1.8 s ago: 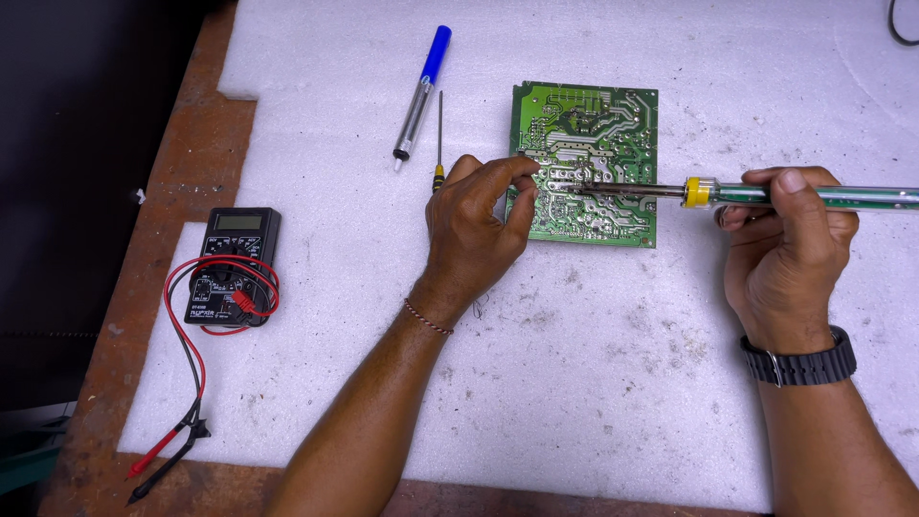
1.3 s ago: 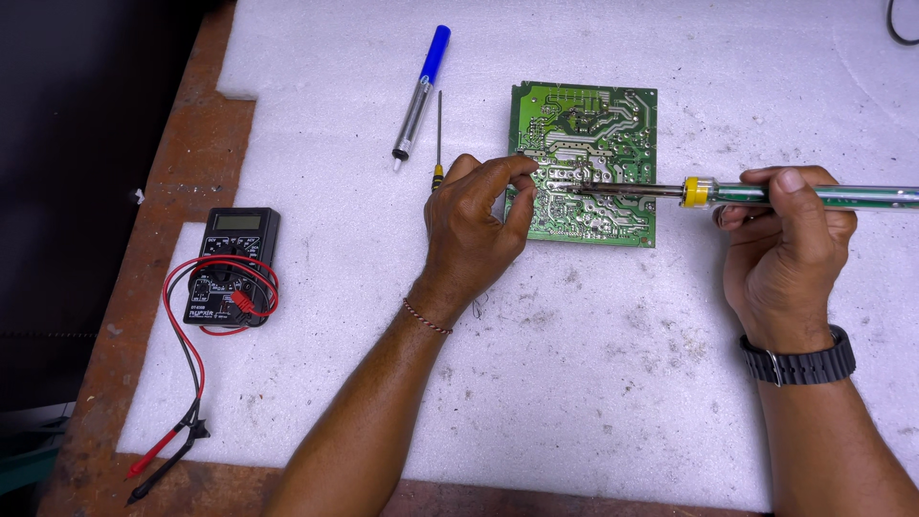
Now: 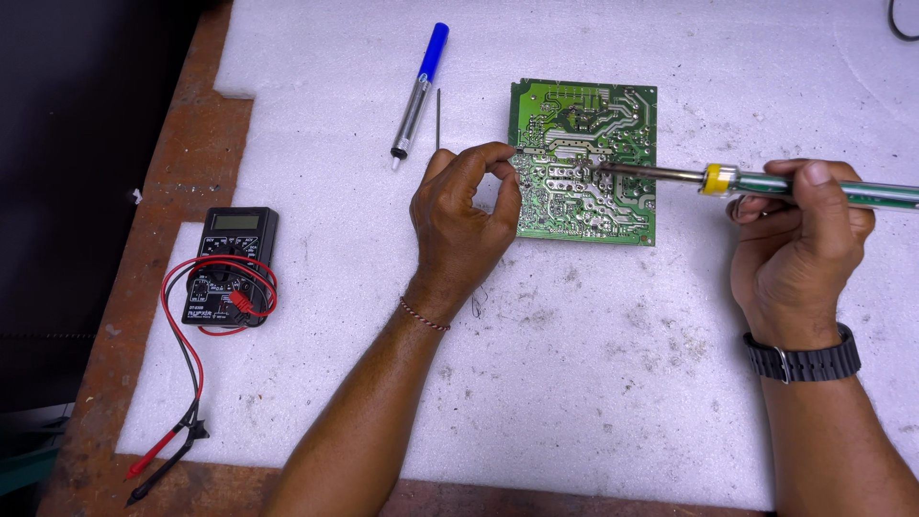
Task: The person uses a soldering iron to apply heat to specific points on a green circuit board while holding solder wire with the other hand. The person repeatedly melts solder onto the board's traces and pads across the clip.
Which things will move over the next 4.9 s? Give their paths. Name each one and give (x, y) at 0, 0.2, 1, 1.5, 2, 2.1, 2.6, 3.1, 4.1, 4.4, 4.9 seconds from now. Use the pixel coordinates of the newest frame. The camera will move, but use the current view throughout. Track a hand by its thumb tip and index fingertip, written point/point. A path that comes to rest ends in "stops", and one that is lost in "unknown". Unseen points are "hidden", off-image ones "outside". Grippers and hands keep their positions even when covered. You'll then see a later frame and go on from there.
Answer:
green soldering iron with yellow collar: (764, 184) (793, 176) (744, 199) (724, 200) (722, 200) (722, 200) (724, 200) (729, 200) (731, 199) (730, 200) (720, 200)
left hand: (507, 175)/(513, 151) (510, 173)/(516, 157) (514, 194)/(527, 175) stops
right hand: (809, 168)/(782, 178) (847, 164)/(812, 171) (782, 181)/(769, 192) (752, 185)/(742, 191) (750, 187)/(738, 190) (750, 186)/(739, 191) (757, 186)/(741, 191) (764, 185)/(750, 191) (764, 183)/(752, 189) (766, 184)/(748, 190) (753, 185)/(738, 192)

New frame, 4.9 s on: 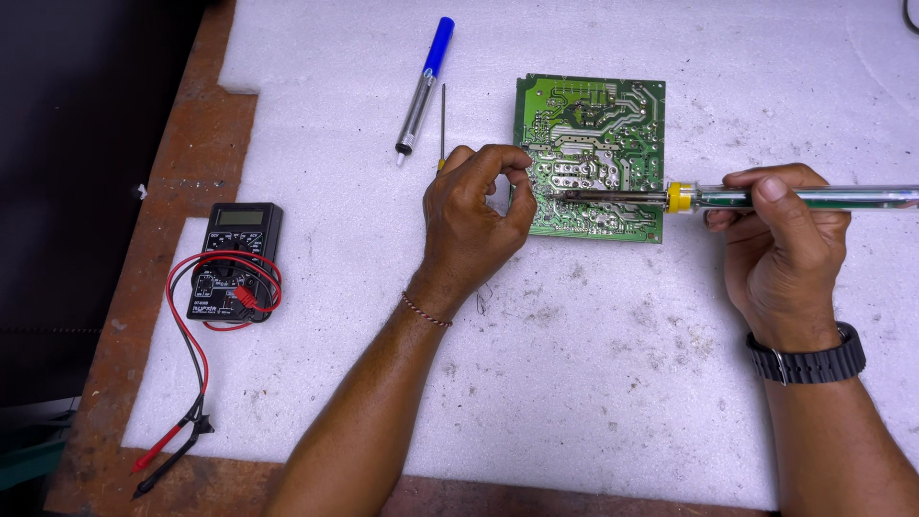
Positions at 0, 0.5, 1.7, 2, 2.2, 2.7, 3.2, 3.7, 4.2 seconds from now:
green soldering iron with yellow collar: (728, 197) (728, 197) (750, 201) (750, 203) (749, 203) (749, 203) (746, 203) (753, 203) (777, 191)
thin solder wire: (527, 174) (527, 174) (542, 192) (541, 188) (543, 189) (542, 192) (543, 192) (541, 191) (522, 176)
left hand: (519, 183)/(529, 166) (520, 181)/(529, 167) (535, 198)/(544, 193) (535, 194)/(543, 186) (537, 196)/(544, 189) (537, 196)/(544, 191) (537, 196)/(544, 191) (535, 195)/(541, 191) (518, 182)/(521, 175)
right hand: (763, 182)/(747, 189) (760, 180)/(744, 187) (789, 180)/(783, 193) (791, 183)/(786, 196) (790, 183)/(783, 194) (788, 181)/(782, 192) (786, 182)/(775, 198) (793, 182)/(788, 193) (825, 173)/(807, 186)

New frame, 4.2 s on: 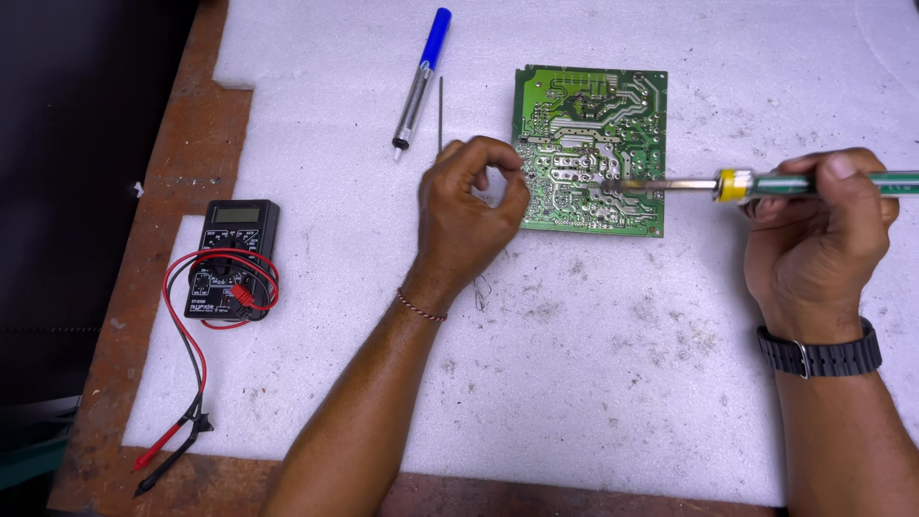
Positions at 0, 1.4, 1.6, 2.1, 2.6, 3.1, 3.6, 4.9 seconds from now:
green soldering iron with yellow collar: (781, 184) (712, 185) (710, 187) (726, 189) (769, 191) (764, 192) (766, 190) (747, 198)
thin solder wire: (520, 171) (502, 157) (503, 158) (511, 170) (519, 188) (526, 195) (523, 191) (520, 189)
left hand: (516, 177)/(519, 170) (492, 165)/(497, 140) (489, 159)/(497, 143) (503, 181)/(505, 168) (512, 194)/(514, 192) (518, 200)/(525, 194) (515, 203)/(522, 194) (518, 196)/(519, 193)
right hand: (831, 165)/(812, 178) (732, 181)/(716, 167) (730, 180)/(713, 171) (757, 169)/(727, 174) (822, 153)/(770, 178) (814, 154)/(767, 177) (819, 153)/(765, 175) (782, 167)/(765, 187)

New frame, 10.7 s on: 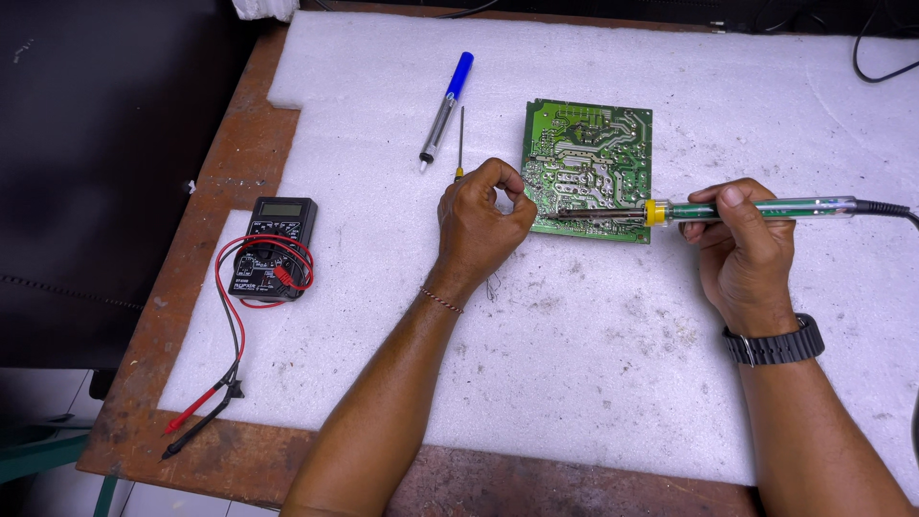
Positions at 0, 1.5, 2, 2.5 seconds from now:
green soldering iron with yellow collar: (698, 211) (701, 207) (719, 198) (725, 197)
thin solder wire: (524, 195) (522, 194) (529, 206) (491, 201)
left hand: (519, 201)/(512, 200) (515, 200)/(512, 197) (518, 211)/(528, 204) (532, 249)/(540, 245)
right hand: (725, 190)/(708, 203) (727, 185)/(713, 200) (754, 173)/(731, 188) (760, 170)/(730, 184)

